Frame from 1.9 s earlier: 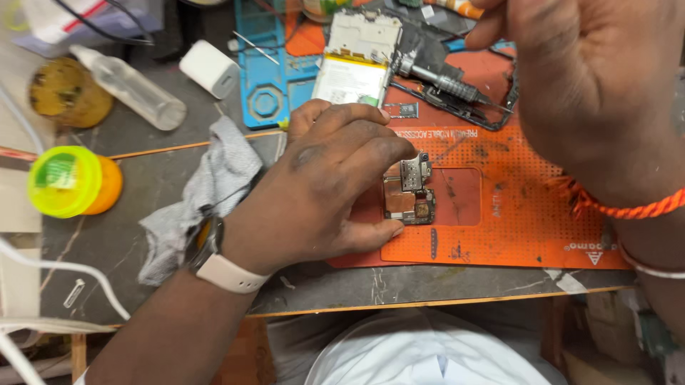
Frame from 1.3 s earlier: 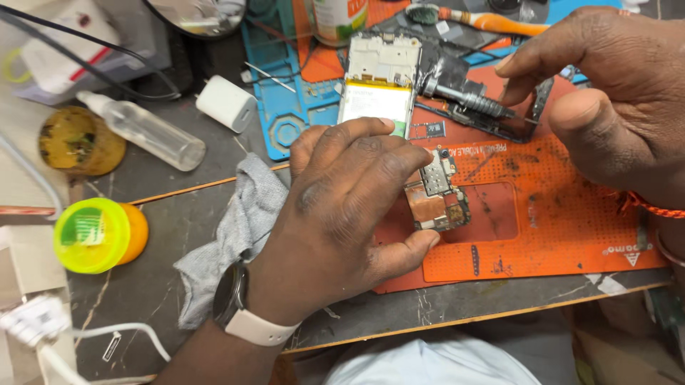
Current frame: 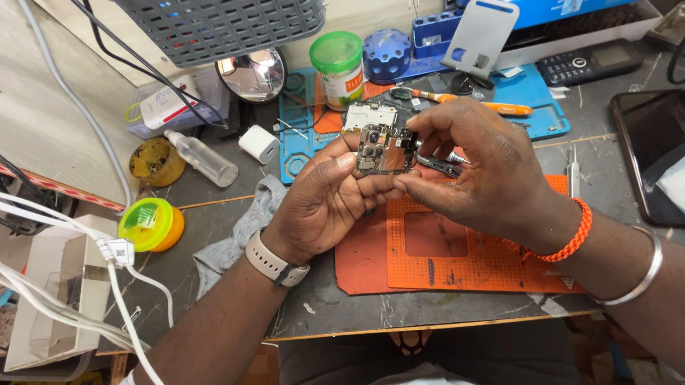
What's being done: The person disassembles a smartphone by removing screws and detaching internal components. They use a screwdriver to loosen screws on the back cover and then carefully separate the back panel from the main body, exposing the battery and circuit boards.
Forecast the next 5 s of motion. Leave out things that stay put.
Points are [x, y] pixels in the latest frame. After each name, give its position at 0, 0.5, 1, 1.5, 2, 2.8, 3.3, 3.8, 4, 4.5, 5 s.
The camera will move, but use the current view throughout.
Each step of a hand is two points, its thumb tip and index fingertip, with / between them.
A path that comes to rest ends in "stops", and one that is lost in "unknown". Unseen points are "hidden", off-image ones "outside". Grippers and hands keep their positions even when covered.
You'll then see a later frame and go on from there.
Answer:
phone motherboard with copper shield: [386, 151] [446, 85] [431, 73] [430, 76] [419, 96] [412, 111] [417, 107] [413, 107] [414, 107] [413, 106] [405, 128]
opened smartphone body with battery: [370, 117] [374, 161] [377, 160] [383, 153] [398, 166] [396, 157] [400, 155] [398, 152] [400, 152] [399, 151] [392, 174]
left hand: [346, 154]/[384, 139] [371, 157]/[338, 135] [399, 181]/[356, 139] [383, 148]/[365, 149] [390, 157]/[387, 143] [387, 154]/[381, 143] [390, 154]/[383, 141] [386, 154]/[378, 141] [387, 154]/[378, 141] [386, 155]/[377, 143] [379, 138]/[386, 148]
right hand: [402, 183]/[417, 129] [449, 120]/[486, 82] [436, 92]/[462, 54] [437, 102]/[464, 57] [431, 123]/[452, 78] [443, 105]/[442, 97] [444, 93]/[440, 95] [442, 99]/[439, 99] [442, 93]/[434, 95] [445, 100]/[441, 98] [429, 122]/[431, 97]

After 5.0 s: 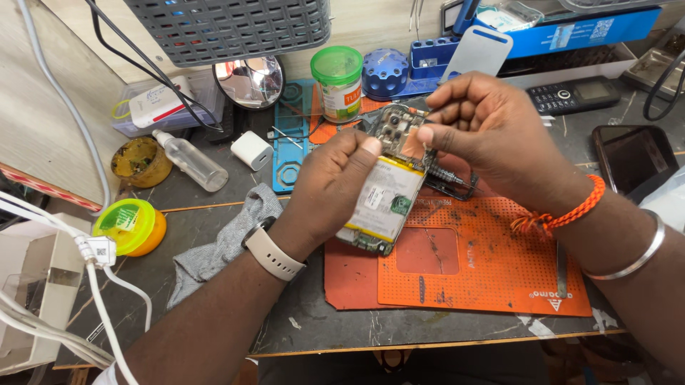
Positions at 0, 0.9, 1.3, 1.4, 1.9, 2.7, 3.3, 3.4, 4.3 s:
phone motherboard with copper shield: [402, 136] [397, 145] [393, 150] [391, 151] [384, 154] [388, 139] [381, 127] [383, 129] [387, 133]
opened smartphone body with battery: [387, 182] [381, 193] [379, 197] [378, 196] [371, 202] [374, 185] [378, 169] [379, 170] [383, 173]
left hand: [376, 144]/[383, 156] [363, 150]/[363, 162] [357, 148]/[365, 155] [347, 142]/[365, 142] [347, 136]/[346, 145] [374, 168]/[380, 134] [381, 172]/[363, 132] [384, 174]/[363, 131] [387, 176]/[365, 130]
right hand: [427, 131]/[430, 107] [411, 148]/[403, 135] [414, 158]/[403, 145] [413, 158]/[403, 145] [406, 167]/[389, 157] [411, 144]/[393, 150] [405, 154]/[388, 146] [404, 156]/[389, 146] [408, 159]/[390, 152]

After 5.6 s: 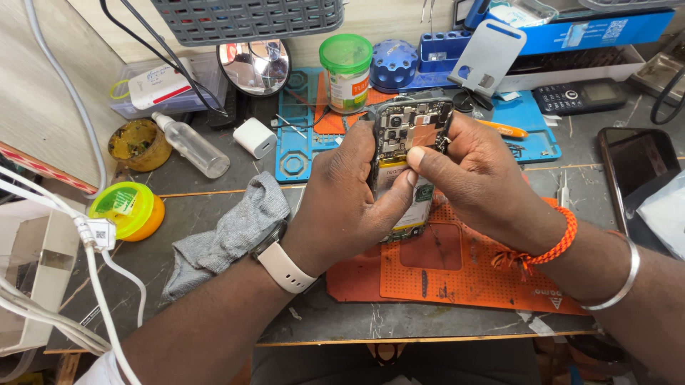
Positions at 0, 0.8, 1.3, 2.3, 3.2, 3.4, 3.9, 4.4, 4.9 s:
phone motherboard with copper shield: [412, 127] [404, 128] [395, 126] stops
left hand: [414, 172]/[400, 140] [392, 152]/[399, 131] [385, 150]/[391, 136] [383, 148]/[389, 135] [379, 147]/[394, 138] [384, 145]/[395, 137] [383, 144]/[390, 125] [375, 142]/[391, 135] [381, 152]/[387, 135]
right hand: [417, 158]/[402, 146] [411, 163]/[404, 144] [407, 169]/[395, 140] [411, 165]/[394, 140] [408, 167]/[399, 146] [408, 165]/[398, 146] [408, 165]/[397, 146] [411, 167]/[399, 143] [420, 157]/[402, 145]

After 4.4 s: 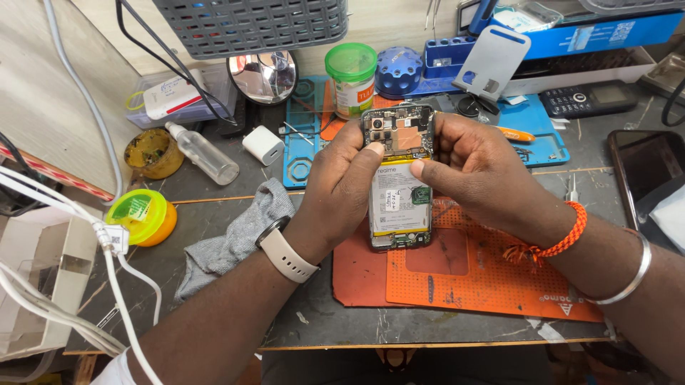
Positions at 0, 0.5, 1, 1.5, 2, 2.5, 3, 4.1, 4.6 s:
left hand: [376, 145]/[392, 137] [383, 154]/[389, 138] [384, 157]/[389, 137] [383, 154]/[390, 133] [384, 155]/[387, 141] [390, 163]/[389, 145] [386, 157]/[388, 143] [395, 162]/[394, 146] [391, 161]/[393, 143]
right hand: [413, 168]/[400, 145] [421, 158]/[404, 148] [425, 156]/[402, 144] [435, 148]/[403, 140] [431, 154]/[406, 145] [432, 153]/[421, 157] [431, 157]/[412, 151] stops

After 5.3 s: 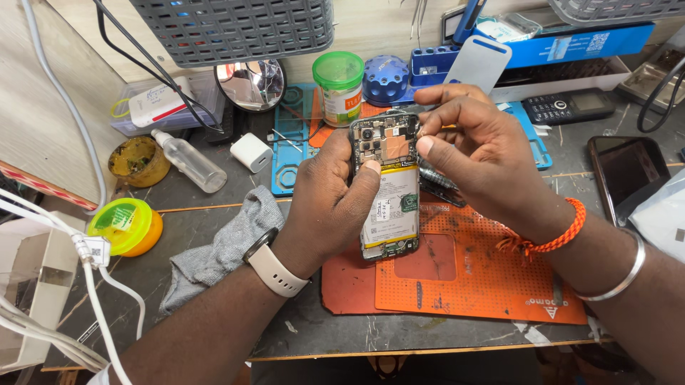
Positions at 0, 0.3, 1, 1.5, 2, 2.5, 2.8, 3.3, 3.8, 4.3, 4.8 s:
left hand: [373, 164]/[380, 146] [371, 162]/[377, 146] [380, 160]/[373, 130] [393, 168]/[392, 146] [396, 180]/[385, 146] [397, 176]/[391, 153] [399, 177]/[395, 161] [398, 171]/[394, 155] stops
right hand: [424, 152]/[424, 139] [425, 160]/[417, 111] [415, 166]/[403, 134] [413, 174]/[395, 136] [411, 175]/[396, 137] [411, 178]/[396, 139] [409, 179]/[395, 141] [406, 185]/[391, 149] [398, 175]/[384, 158] [406, 175]/[397, 167] [408, 172]/[395, 168]

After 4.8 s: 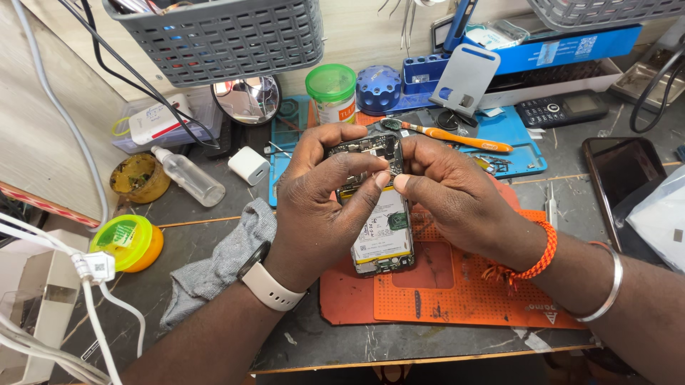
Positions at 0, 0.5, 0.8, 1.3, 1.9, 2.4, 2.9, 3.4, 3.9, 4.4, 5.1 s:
phone motherboard with copper shield: [365, 159] [366, 160] [364, 161] [364, 160] [367, 160] [367, 165] [366, 165] [359, 169] [357, 171] [355, 171] [371, 178]
left hand: [382, 182]/[381, 165] [385, 183]/[382, 166] [390, 185]/[389, 165] [389, 184]/[390, 165] [393, 181]/[393, 162] [387, 177]/[368, 136] [390, 178]/[364, 131] [388, 183]/[351, 119] [381, 178]/[361, 141] [378, 178]/[350, 142] [386, 186]/[385, 150]
right hand: [397, 182]/[384, 179] [399, 186]/[396, 184] [398, 188]/[389, 183] [397, 187]/[393, 184] [395, 186]/[390, 183] [395, 184]/[383, 175] [394, 185]/[384, 178] [392, 197]/[372, 171] [391, 202]/[369, 167] [389, 200]/[363, 167] [405, 169]/[387, 165]

